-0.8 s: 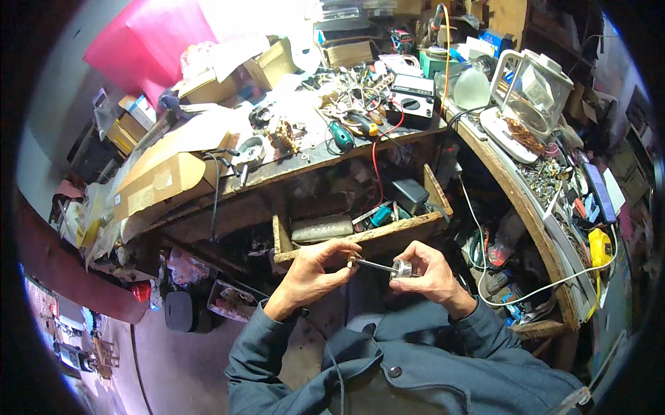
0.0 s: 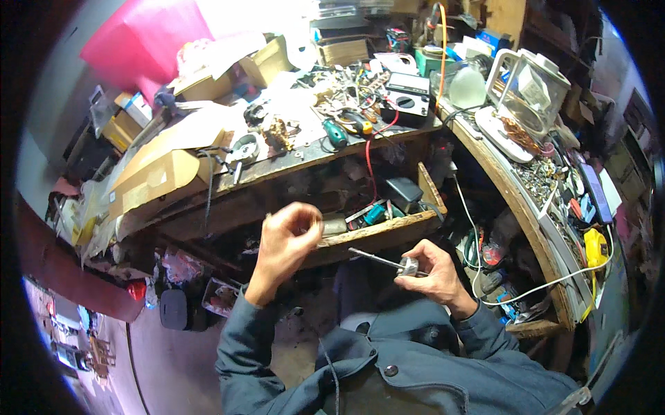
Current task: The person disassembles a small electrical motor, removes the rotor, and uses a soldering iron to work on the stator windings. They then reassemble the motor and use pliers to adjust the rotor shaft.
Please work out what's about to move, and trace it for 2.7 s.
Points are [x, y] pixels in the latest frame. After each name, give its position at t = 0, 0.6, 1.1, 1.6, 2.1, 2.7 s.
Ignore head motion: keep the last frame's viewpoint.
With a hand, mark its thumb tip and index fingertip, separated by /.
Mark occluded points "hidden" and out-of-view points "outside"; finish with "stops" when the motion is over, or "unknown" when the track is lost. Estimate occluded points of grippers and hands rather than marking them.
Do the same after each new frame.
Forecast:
metal motor rotor with long shaft: [405, 267] [414, 266] [408, 267] [408, 267] [391, 258] [356, 250]
round metal motor end housing: [244, 148] [244, 148] [249, 144] [246, 147] [271, 204] [303, 239]
left hand: [322, 222]/[320, 218] [312, 137]/[310, 127] [269, 147]/[239, 139] [258, 153]/[236, 142] [292, 220]/[241, 192] [321, 259]/[271, 227]
right hand: [397, 283]/[406, 261] [406, 282]/[416, 261] [401, 281]/[410, 261] [401, 281]/[410, 261] [383, 274]/[392, 251] [354, 263]/[362, 240]

